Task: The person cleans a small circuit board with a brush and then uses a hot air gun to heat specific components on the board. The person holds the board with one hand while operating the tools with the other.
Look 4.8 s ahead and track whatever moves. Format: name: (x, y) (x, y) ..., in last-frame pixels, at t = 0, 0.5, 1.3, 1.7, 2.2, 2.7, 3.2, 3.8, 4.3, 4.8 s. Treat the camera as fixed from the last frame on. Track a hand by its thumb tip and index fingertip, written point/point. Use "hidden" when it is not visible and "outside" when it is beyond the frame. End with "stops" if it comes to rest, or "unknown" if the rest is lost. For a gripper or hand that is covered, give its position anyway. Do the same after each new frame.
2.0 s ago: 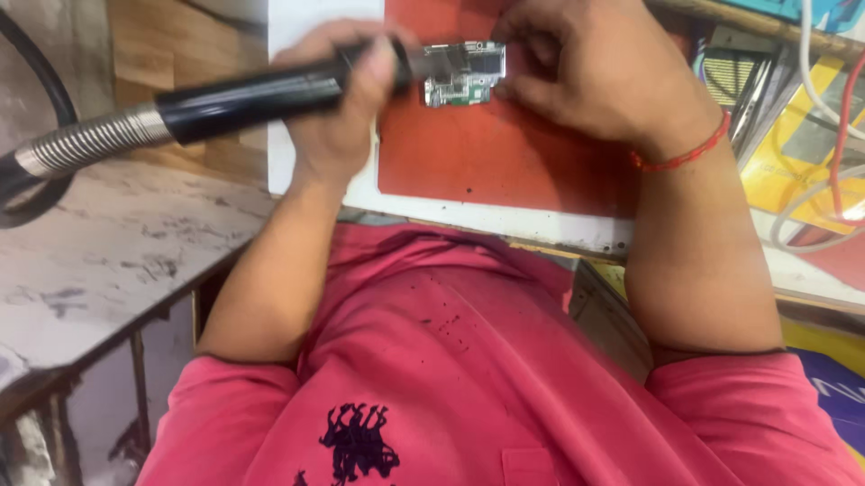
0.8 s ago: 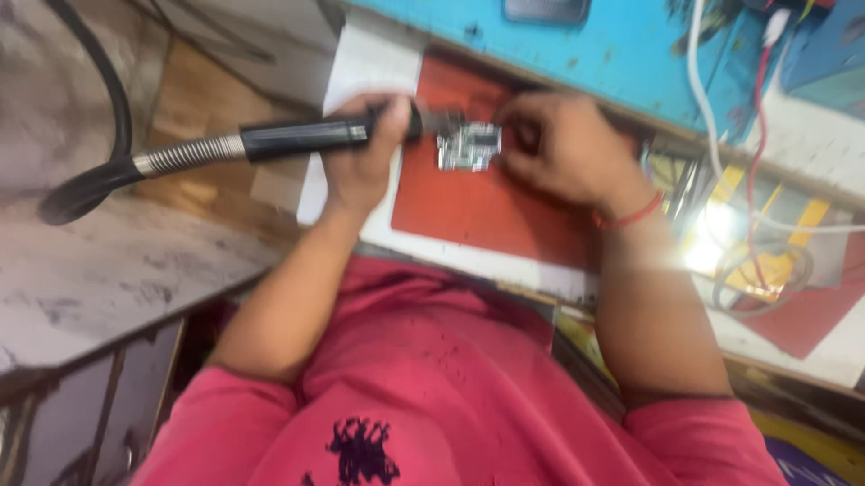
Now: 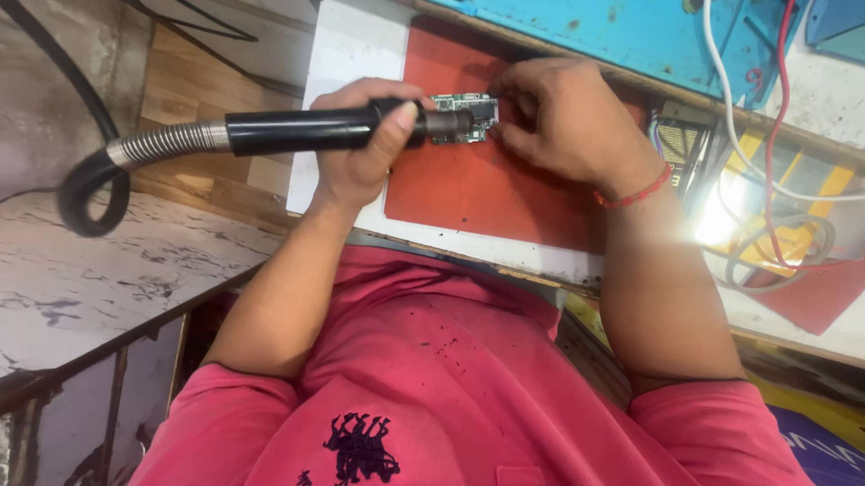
black hot air gun: (314, 131) (316, 132) (307, 117) (308, 118) (306, 122) (320, 139) (319, 136) (337, 148) (339, 141) (329, 143)
left hand: (412, 96)/(419, 86) (417, 89)/(424, 87) (415, 88)/(422, 79) (411, 89)/(419, 87) (408, 95)/(412, 83) (416, 90)/(417, 78) (417, 103)/(417, 84) (428, 110)/(428, 95) (439, 114)/(435, 87) (433, 106)/(429, 81)
right hand: (507, 124)/(501, 92) (505, 124)/(500, 88) (505, 123)/(502, 90) (508, 121)/(502, 92) (510, 119)/(505, 90) (513, 123)/(507, 96) (514, 125)/(509, 95) (512, 125)/(509, 99) (511, 129)/(511, 98) (513, 123)/(517, 102)

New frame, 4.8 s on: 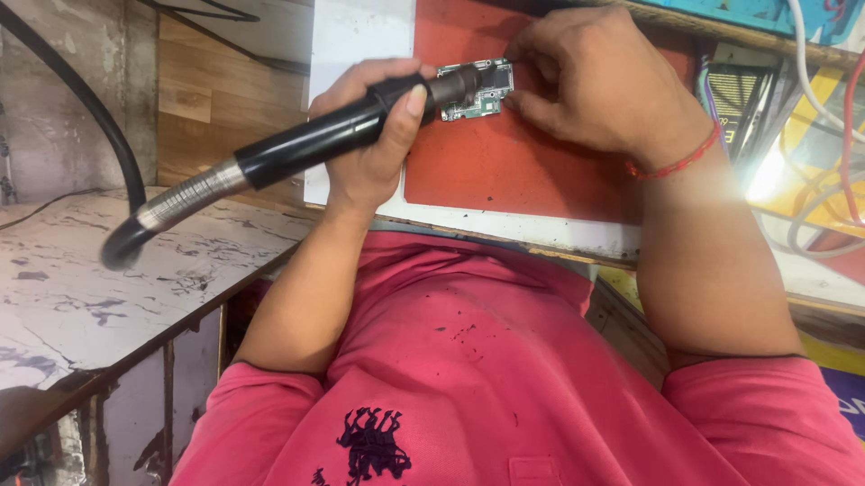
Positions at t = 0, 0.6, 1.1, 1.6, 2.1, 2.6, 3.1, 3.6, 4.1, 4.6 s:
black hot air gun: (320, 139) (319, 140) (329, 147) (314, 136) (309, 121) (319, 128) (315, 117) (325, 115) (309, 127) (317, 135)
small green circuit board: (477, 89) (479, 87) (477, 84) (477, 86) (479, 92) (497, 90) (490, 92) (494, 93) (501, 95) (468, 104)
left hand: (427, 86)/(422, 57) (429, 89)/(424, 63) (433, 91)/(432, 73) (422, 84)/(421, 61) (403, 68)/(396, 52) (409, 81)/(404, 63) (384, 76)/(380, 58) (375, 83)/(378, 70) (382, 97)/(380, 74) (402, 95)/(400, 77)
right hand: (522, 92)/(524, 67) (526, 93)/(530, 69) (524, 92)/(527, 65) (522, 99)/(526, 70) (519, 100)/(525, 61) (539, 96)/(540, 60) (527, 103)/(529, 70) (528, 109)/(532, 73) (541, 103)/(542, 75) (508, 111)/(508, 84)

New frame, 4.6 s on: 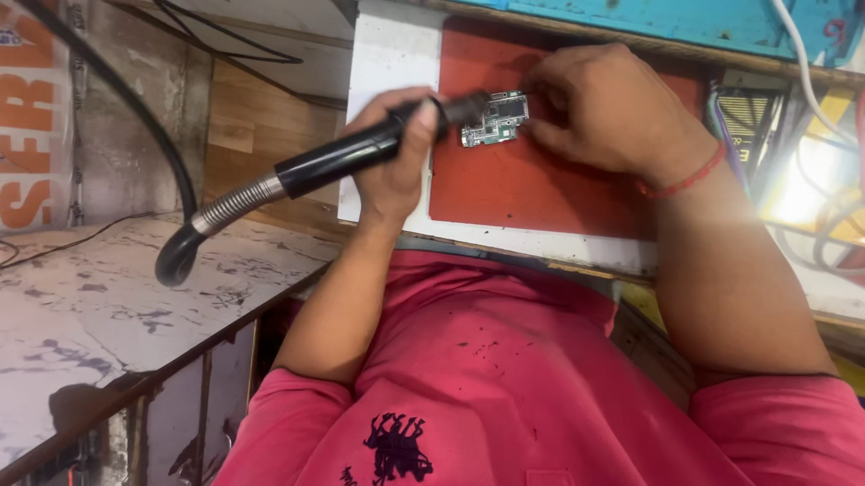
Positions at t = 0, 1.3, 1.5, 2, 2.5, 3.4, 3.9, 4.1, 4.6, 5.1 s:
right hand: (533, 124)/(533, 97) (535, 119)/(528, 88) (535, 120)/(531, 88) (534, 118)/(529, 84) (533, 114)/(532, 86) (535, 111)/(531, 83) (536, 111)/(532, 81) (533, 113)/(534, 84) (536, 110)/(532, 77) (535, 111)/(539, 84)

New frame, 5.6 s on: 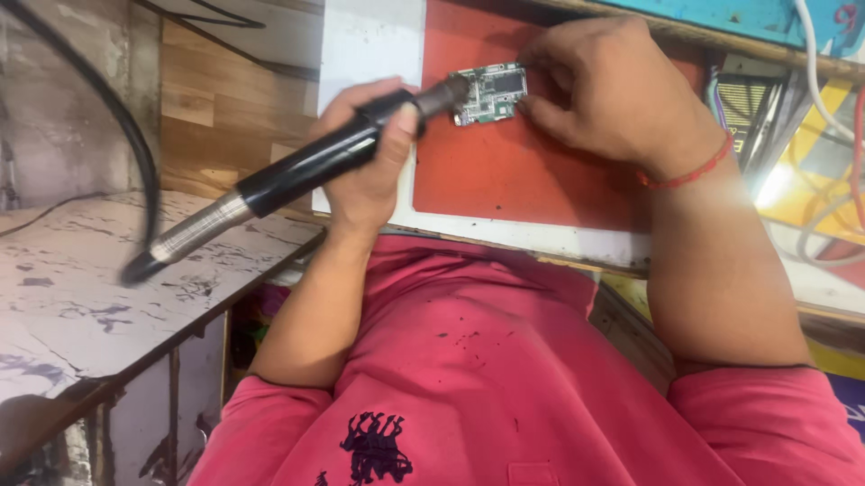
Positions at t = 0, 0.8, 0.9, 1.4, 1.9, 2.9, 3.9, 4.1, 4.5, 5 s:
black hot air gun: (318, 161) (346, 176) (338, 160) (317, 161) (349, 176) (346, 172) (337, 158) (333, 158) (332, 169) (321, 162)
small green circuit board: (489, 93) (482, 92) (487, 97) (487, 86) (486, 90) (484, 89) (480, 88) (483, 92) (488, 84) (481, 75)
left hand: (415, 120)/(402, 90) (448, 133)/(436, 105) (436, 123)/(426, 96) (415, 118)/(403, 88) (443, 131)/(430, 103) (446, 132)/(427, 92) (433, 119)/(414, 83) (432, 119)/(416, 88) (431, 136)/(419, 106) (410, 125)/(404, 93)
right hand: (533, 95)/(532, 68) (530, 102)/(532, 80) (527, 103)/(532, 77) (530, 90)/(535, 68) (532, 101)/(531, 69) (532, 92)/(532, 68) (528, 93)/(531, 69) (527, 94)/(531, 70) (540, 84)/(541, 63) (535, 156)/(519, 53)

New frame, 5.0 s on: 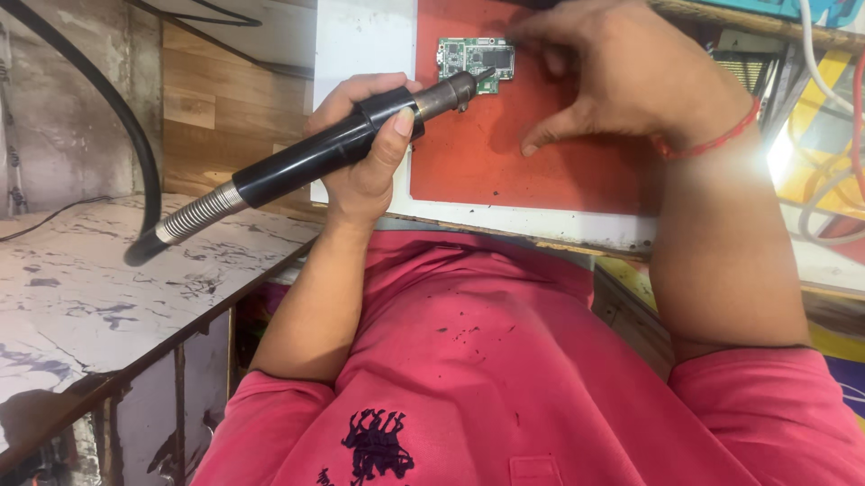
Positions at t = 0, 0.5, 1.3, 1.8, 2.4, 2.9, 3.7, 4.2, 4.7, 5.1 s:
black hot air gun: (315, 155) (340, 164) (328, 155) (326, 149) (343, 158) (338, 154) (326, 145) (334, 145) (341, 150) (347, 147)
left hand: (404, 116)/(398, 84) (429, 120)/(418, 91) (423, 112)/(408, 81) (425, 108)/(412, 81) (435, 114)/(420, 85) (432, 108)/(420, 76) (422, 100)/(406, 71) (433, 100)/(411, 63) (438, 104)/(418, 63) (448, 104)/(423, 69)
right hand: (532, 146)/(514, 40) (521, 85)/(520, 48) (525, 80)/(535, 53) (526, 78)/(526, 53) (527, 78)/(520, 49) (528, 75)/(518, 47) (526, 76)/(522, 49) (521, 76)/(525, 53) (524, 75)/(519, 42) (523, 76)/(517, 43)

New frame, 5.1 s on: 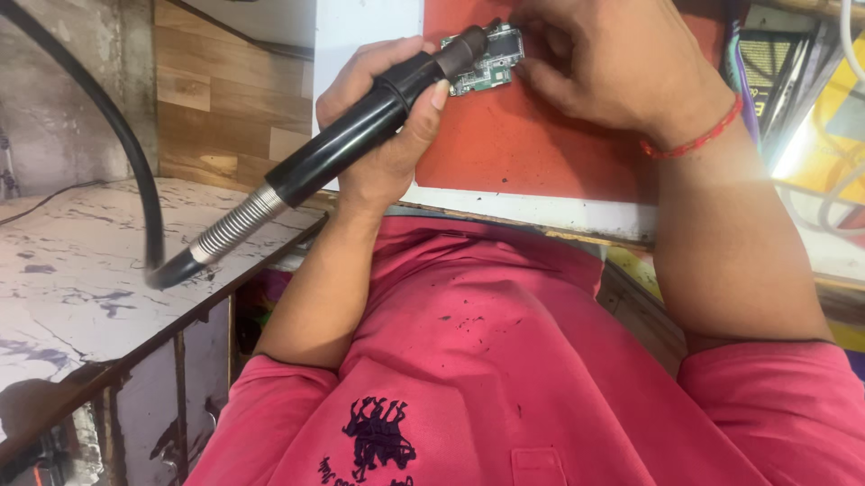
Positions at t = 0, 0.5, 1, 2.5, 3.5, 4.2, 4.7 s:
black hot air gun: (345, 139) (337, 142) (345, 149) (325, 131) (349, 141) (343, 149) (335, 139)
left hand: (450, 93)/(424, 56) (434, 91)/(411, 55) (440, 98)/(419, 60) (432, 85)/(409, 45) (453, 104)/(430, 57) (441, 100)/(421, 62) (437, 94)/(420, 56)
right hand: (529, 63)/(523, 28) (527, 58)/(524, 27) (528, 59)/(528, 23) (528, 53)/(543, 32) (522, 57)/(528, 30) stops

